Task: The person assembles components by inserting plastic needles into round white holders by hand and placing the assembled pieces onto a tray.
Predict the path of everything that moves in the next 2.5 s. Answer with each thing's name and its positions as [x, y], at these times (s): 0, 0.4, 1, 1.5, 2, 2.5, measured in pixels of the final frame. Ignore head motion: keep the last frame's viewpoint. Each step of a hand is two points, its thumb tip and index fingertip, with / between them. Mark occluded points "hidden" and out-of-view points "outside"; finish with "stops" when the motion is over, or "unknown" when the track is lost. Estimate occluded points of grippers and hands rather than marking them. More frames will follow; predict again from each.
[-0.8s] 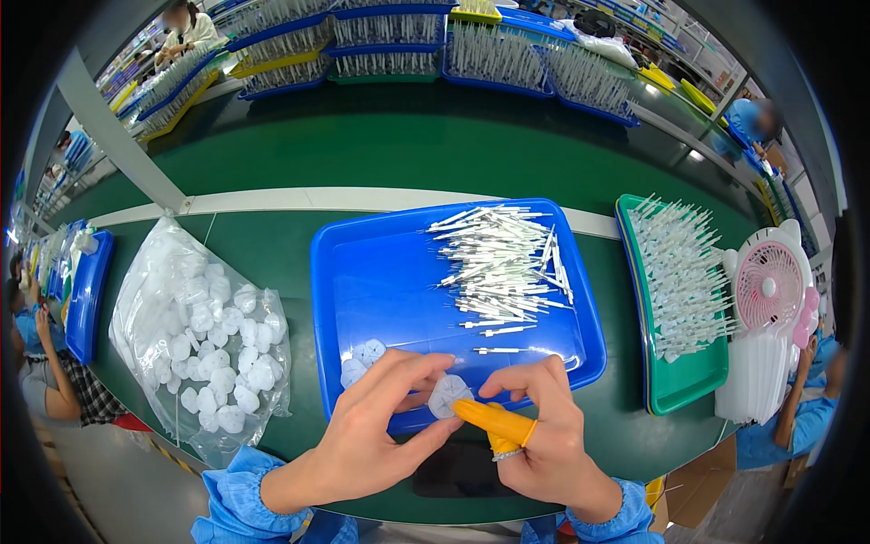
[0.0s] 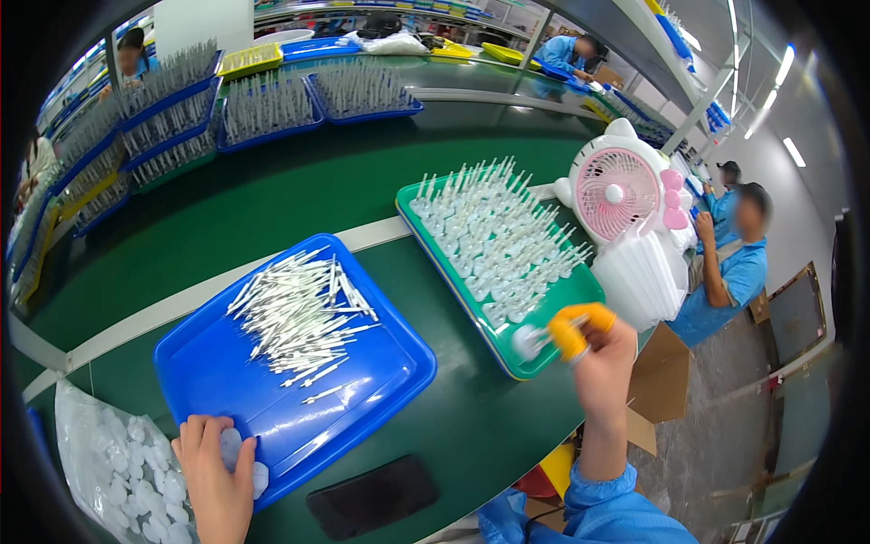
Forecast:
round white holder with needle: [529, 341] [582, 286] [548, 296] stops
round white holder: [228, 445] [233, 448] [236, 440] [269, 444] [286, 444] [282, 444]
white plastic needle: [322, 396] [322, 396] [322, 396] [297, 435] [308, 454] [310, 444]
left hand: [241, 450]/[226, 430] [243, 449]/[225, 441] [234, 428]/[233, 433] [262, 442]/[264, 434] [292, 451]/[286, 438] [291, 450]/[278, 444]
right hand: [551, 329]/[554, 318] [600, 281]/[598, 267] [378, 400]/[366, 382] [324, 450]/[299, 424] [356, 466]/[315, 449] [359, 462]/[313, 438]

